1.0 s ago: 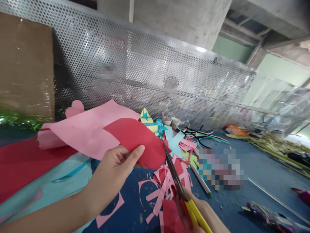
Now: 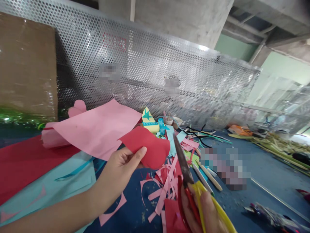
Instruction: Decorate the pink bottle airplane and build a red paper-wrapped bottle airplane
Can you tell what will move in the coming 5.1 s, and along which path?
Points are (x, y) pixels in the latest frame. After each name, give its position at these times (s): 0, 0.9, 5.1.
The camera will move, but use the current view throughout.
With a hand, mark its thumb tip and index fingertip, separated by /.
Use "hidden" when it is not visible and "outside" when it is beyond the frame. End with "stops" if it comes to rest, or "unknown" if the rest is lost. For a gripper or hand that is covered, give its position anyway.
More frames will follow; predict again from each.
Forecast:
scissors with yellow and red handles: (188, 181) (197, 165) (186, 169)
red paper strip with rounded ends: (145, 146) (164, 210) (165, 172)
left hand: (151, 147)/(155, 148) (170, 191)/(168, 160) (150, 147)/(146, 136)
right hand: (198, 189)/(175, 199) (185, 184)/(187, 182) (179, 185)/(183, 183)

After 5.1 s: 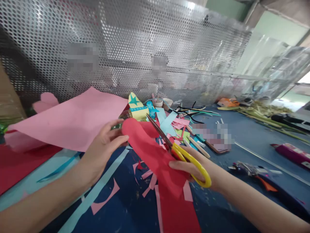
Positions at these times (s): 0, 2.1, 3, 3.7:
scissors with yellow and red handles: (172, 148) hidden (171, 172) (170, 170)
red paper strip with rounded ends: (151, 154) (141, 174) (142, 175) (144, 173)
left hand: (132, 133)/(128, 122) (142, 150)/(149, 152) (148, 155)/(150, 167) (149, 154)/(151, 159)

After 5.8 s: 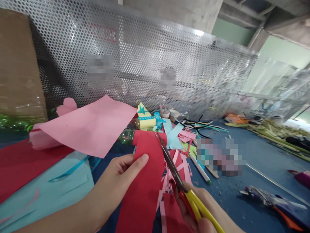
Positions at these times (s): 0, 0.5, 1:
red paper strip with rounded ends: (143, 184) (142, 184) (130, 180)
left hand: (152, 156)/(153, 170) (152, 156)/(153, 171) (150, 151)/(148, 164)

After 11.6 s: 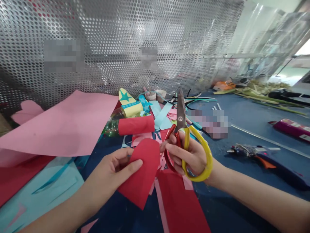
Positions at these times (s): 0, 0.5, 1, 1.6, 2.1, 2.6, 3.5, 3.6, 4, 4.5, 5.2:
scissors with yellow and red handles: (183, 131) (164, 148) (167, 148) (171, 172) (172, 153) (171, 154) (173, 151) (172, 151) (176, 148) (180, 142) (167, 148)
red paper strip with rounded ends: (142, 173) (133, 187) (141, 177) (145, 191) (148, 170) (150, 173) (159, 189) (160, 190) (158, 183) (155, 172) (146, 151)
left hand: (147, 159)/(149, 156) (138, 149)/(136, 138) (131, 145)/(129, 136) (136, 151)/(137, 151) (142, 162)/(155, 165) (145, 166)/(156, 174) (155, 177)/(161, 192) (156, 178)/(160, 194) (160, 192)/(165, 181) (159, 181)/(155, 196) (148, 162)/(153, 168)
right hand: (163, 144)/(173, 145) (159, 172)/(158, 179) (151, 175)/(162, 169) (157, 188)/(156, 171) (152, 167)/(165, 158) (153, 167)/(164, 158) (153, 165)/(165, 158) (152, 164)/(165, 158) (155, 157)/(170, 153) (160, 149)/(173, 148) (147, 166)/(156, 151)

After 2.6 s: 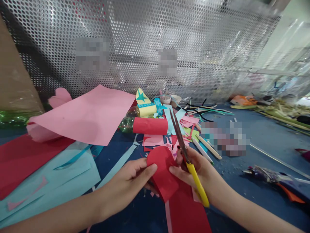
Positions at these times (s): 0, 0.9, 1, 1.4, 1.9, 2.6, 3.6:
scissors with yellow and red handles: (187, 159) (190, 156) (190, 156) (194, 154) (199, 149) (183, 152) (159, 128)
red paper strip with rounded ends: (163, 173) (172, 191) (173, 192) (173, 184) (169, 173) (161, 151) (139, 129)
left hand: (161, 165)/(169, 176) (170, 177)/(172, 194) (171, 179)/(171, 196) (178, 193)/(179, 185) (173, 183)/(166, 196) (164, 161)/(166, 168) (143, 146)/(144, 139)
right hand: (168, 168)/(178, 162) (169, 166)/(180, 161) (169, 165)/(180, 161) (173, 158)/(185, 158) (179, 151)/(190, 153) (163, 166)/(171, 153) (138, 146)/(155, 135)

